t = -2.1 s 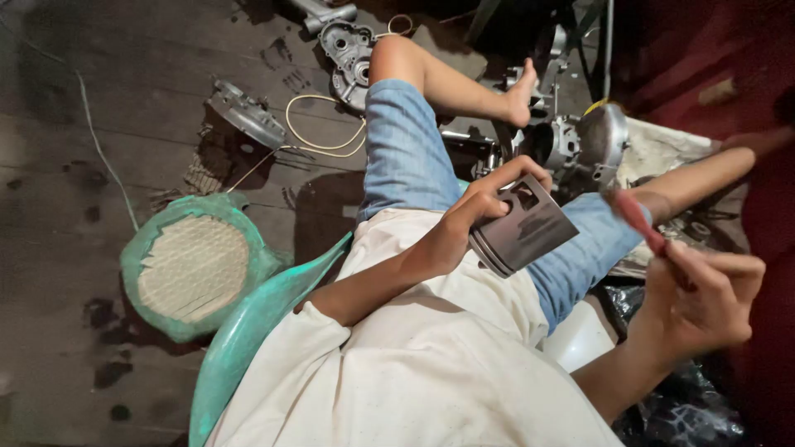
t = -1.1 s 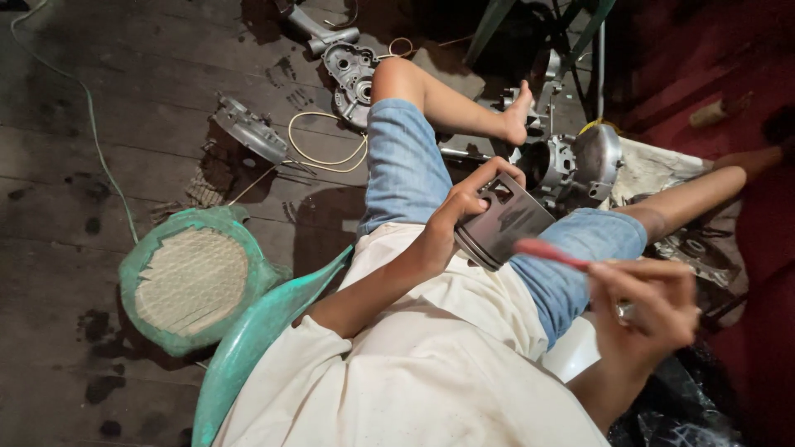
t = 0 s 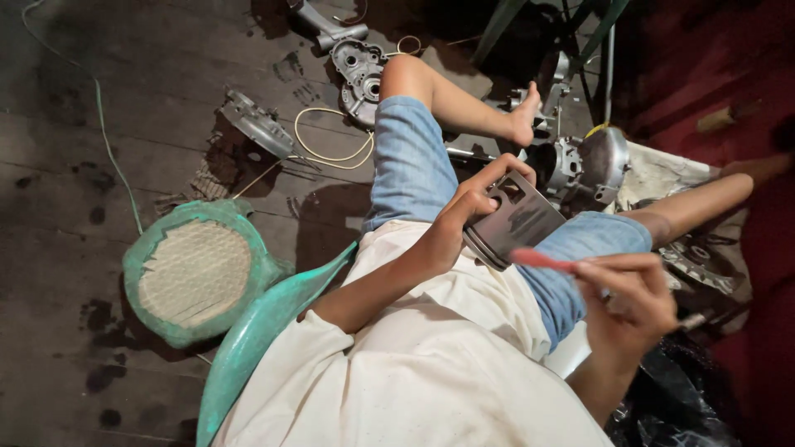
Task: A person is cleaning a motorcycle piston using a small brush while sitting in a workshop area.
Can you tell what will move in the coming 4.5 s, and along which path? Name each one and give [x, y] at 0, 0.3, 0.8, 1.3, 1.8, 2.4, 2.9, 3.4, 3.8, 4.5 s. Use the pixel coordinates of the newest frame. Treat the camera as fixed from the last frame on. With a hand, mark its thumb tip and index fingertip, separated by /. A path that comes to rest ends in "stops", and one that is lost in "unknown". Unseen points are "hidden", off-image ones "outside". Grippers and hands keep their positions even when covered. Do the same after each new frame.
small red toothbrush: [562, 266] [543, 275] [565, 267] [565, 270] [585, 254] [584, 252] [558, 262] [574, 257] [586, 252] [589, 242]
left hand: [495, 205]/[529, 189] [489, 202]/[520, 187] [488, 206]/[522, 190] [493, 208]/[527, 193] [490, 205]/[525, 187] [489, 203]/[523, 173] [472, 212]/[506, 180] [485, 211]/[522, 185] [484, 209]/[521, 183] [477, 207]/[514, 177]
right hand: [575, 266]/[582, 265] [562, 276]/[568, 272] [585, 269]/[593, 267] [581, 271]/[591, 269] [598, 261]/[609, 255] [596, 253]/[609, 258] [572, 266]/[583, 264] [584, 250]/[595, 259] [590, 249]/[603, 254] [591, 250]/[610, 245]

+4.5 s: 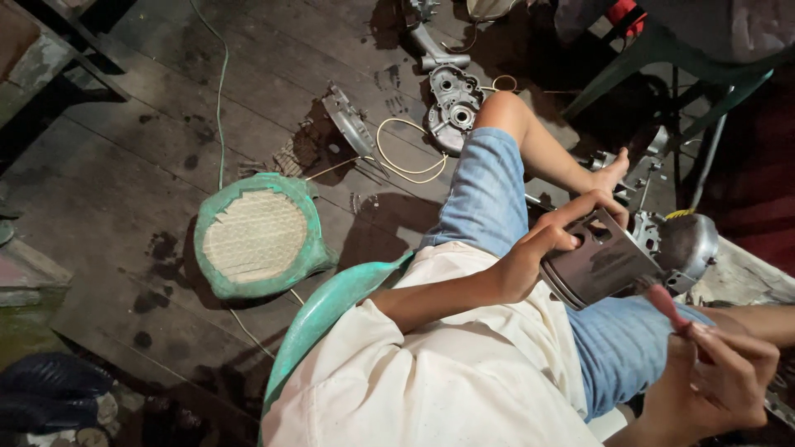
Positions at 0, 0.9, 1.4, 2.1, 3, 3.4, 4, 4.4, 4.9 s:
grey metal piston: [600, 258] [599, 262] [603, 267] [601, 257] [599, 255] [611, 262] [626, 279] [634, 276] [648, 281]
small red toothbrush: [674, 317] [646, 320] [631, 330] [638, 328] [650, 318] [615, 329] [664, 340] [699, 344] [704, 351]
left hand: [573, 245]/[618, 228] [576, 248]/[618, 230] [579, 255]/[626, 235] [580, 241]/[623, 227] [576, 242]/[618, 225] [587, 250]/[630, 235] [603, 262]/[649, 248] [614, 257]/[660, 245] [626, 259]/[672, 249]
right hand: [676, 325]/[698, 326] [652, 320]/[665, 330] [641, 339]/[656, 340] [648, 328]/[663, 336] [659, 319]/[675, 333] [640, 338]/[643, 338] [695, 354]/[707, 352] [724, 362]/[738, 368] [750, 355]/[753, 358]

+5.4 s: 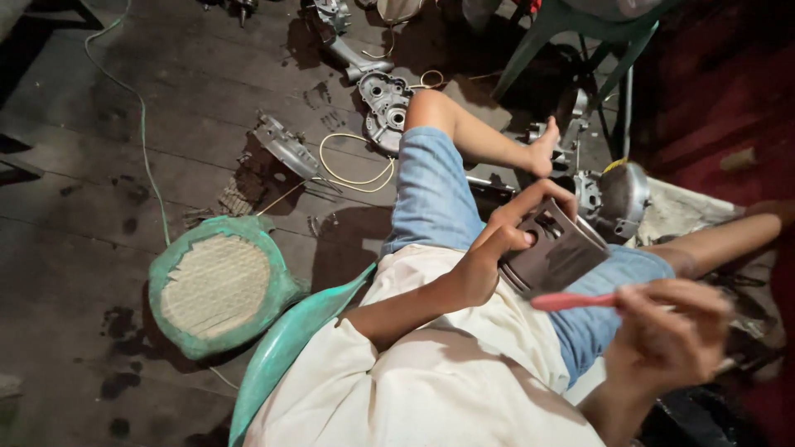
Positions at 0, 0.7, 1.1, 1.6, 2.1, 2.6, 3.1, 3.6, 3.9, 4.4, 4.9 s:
grey metal piston: [553, 251] [548, 246] [539, 240] [530, 231] [539, 236] [537, 238] [538, 238] [543, 240] [539, 240] [537, 238] [531, 237]
small red toothbrush: [591, 300] [640, 281] [601, 283] [608, 261] [564, 290] [627, 269] [580, 290] [623, 273] [621, 274] [582, 282] [590, 275]
left hand: [530, 240]/[569, 219] [529, 235]/[563, 213] [518, 229]/[551, 209] [509, 222]/[539, 197] [520, 226]/[554, 205] [518, 224]/[546, 202] [519, 226]/[550, 202] [528, 225]/[554, 208] [522, 227]/[551, 209] stops
right hand: [624, 287]/[626, 289] [676, 281]/[674, 279] [639, 280]/[636, 294] [644, 257]/[639, 268] [588, 292]/[597, 286] [653, 279]/[662, 274] [610, 296]/[619, 288] [656, 286]/[657, 284] [649, 284]/[654, 281] [602, 290]/[617, 288] [608, 281]/[621, 281]

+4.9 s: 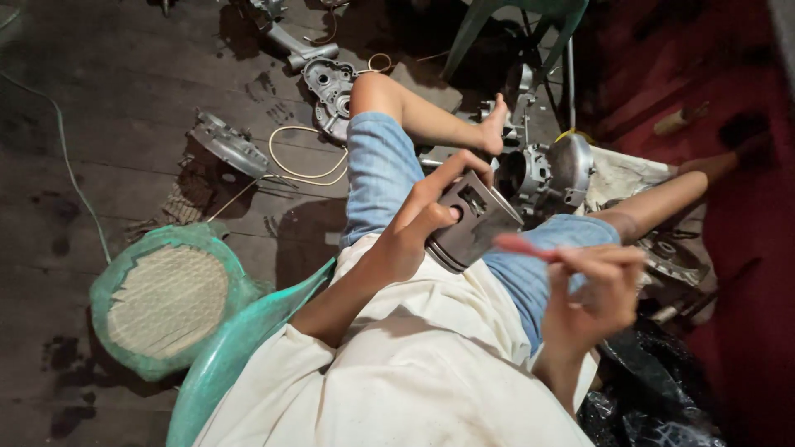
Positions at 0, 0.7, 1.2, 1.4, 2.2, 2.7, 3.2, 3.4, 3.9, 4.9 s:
grey metal piston: [472, 222] [471, 223] [494, 239] [489, 234] [485, 244] [493, 245] [485, 241] [495, 244] [489, 236] [491, 228]
small red toothbrush: [538, 252] [548, 242] [549, 264] [505, 289] [569, 261] [530, 280] [565, 260] [542, 274] [571, 255] [568, 250]
left hand: [455, 215]/[486, 188] [461, 217]/[490, 190] [481, 234]/[512, 203] [476, 227]/[506, 204] [469, 238]/[500, 211] [478, 239]/[509, 211] [472, 234]/[499, 210] [481, 235]/[510, 212] [477, 229]/[504, 203] [476, 222]/[501, 197]
right hand: [554, 257]/[566, 255] [565, 246]/[573, 242] [576, 263]/[578, 257] [528, 286]/[537, 282] [582, 273]/[595, 263] [558, 280]/[557, 273] [598, 259]/[592, 263] [573, 268]/[572, 267] [602, 256]/[598, 268] [585, 256]/[590, 258]

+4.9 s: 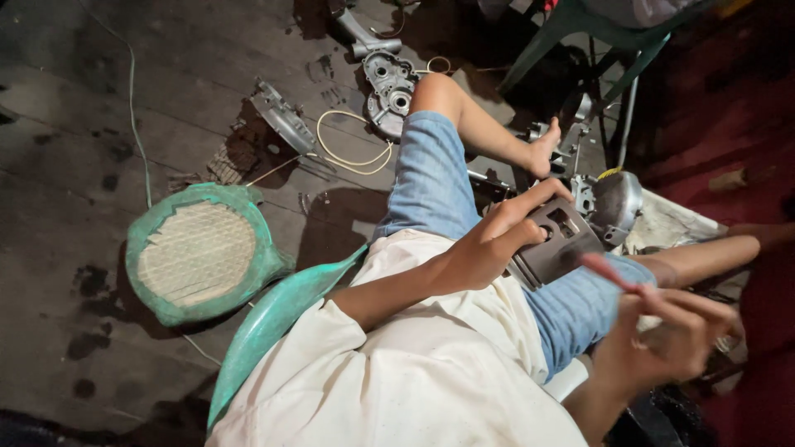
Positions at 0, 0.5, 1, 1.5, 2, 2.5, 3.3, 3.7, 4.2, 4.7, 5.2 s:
grey metal piston: [554, 242] [553, 243] [551, 254] [552, 247] [552, 247] [556, 247] [549, 248] [546, 241] [546, 237] [536, 242] [533, 239]
small red toothbrush: [620, 281] [576, 289] [627, 292] [571, 298] [626, 288] [574, 297] [629, 285] [615, 284] [563, 293] [613, 289] [551, 291]
left hand: [541, 233]/[570, 214] [540, 235]/[570, 215] [540, 246]/[578, 226] [537, 240]/[572, 223] [540, 238]/[573, 219] [540, 238]/[576, 215] [538, 235]/[572, 218] [533, 230]/[568, 211] [530, 229]/[568, 210] [518, 225]/[564, 209] [532, 227]/[570, 201]
right hand: [637, 290]/[644, 292] [592, 291]/[606, 292] [637, 295]/[645, 300] [595, 291]/[605, 298] [632, 287]/[641, 295] [597, 296]/[609, 292] [635, 286]/[645, 289] [630, 281]/[630, 290] [587, 289]/[613, 310] [628, 289]/[636, 299] [579, 288]/[590, 287]

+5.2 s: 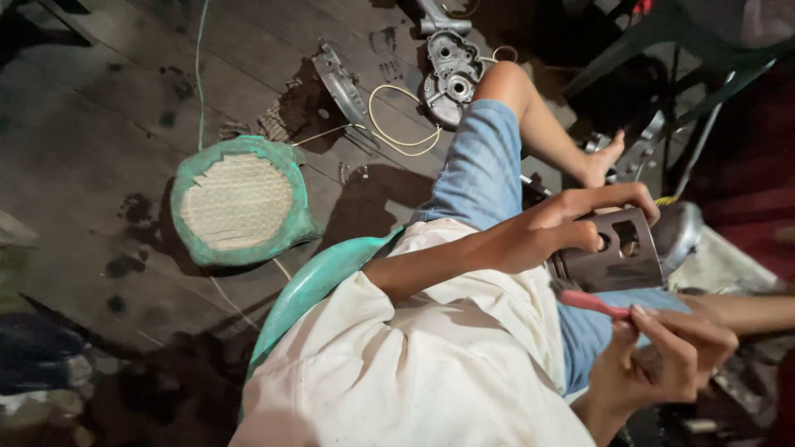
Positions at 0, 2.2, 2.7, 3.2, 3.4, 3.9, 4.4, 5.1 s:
grey metal piston: [606, 252] [639, 230] [633, 240] [635, 256] [635, 255] [631, 242] [625, 250] [650, 252]
small red toothbrush: [606, 309] [668, 300] [727, 313] [641, 323] [718, 322] [684, 316] [629, 327] [621, 314]
left hand: [610, 239]/[659, 219] [624, 204]/[671, 168] [625, 217]/[670, 184] [624, 231]/[673, 197] [625, 231]/[678, 204] [625, 226]/[673, 196] [612, 238]/[665, 220] [641, 234]/[672, 225]
right hand: [641, 313]/[652, 314] [726, 319]/[714, 315] [715, 323]/[732, 331] [644, 322]/[666, 329] [649, 315]/[663, 319] [749, 414]/[723, 326] [684, 359]/[720, 374] [645, 318]/[659, 325]

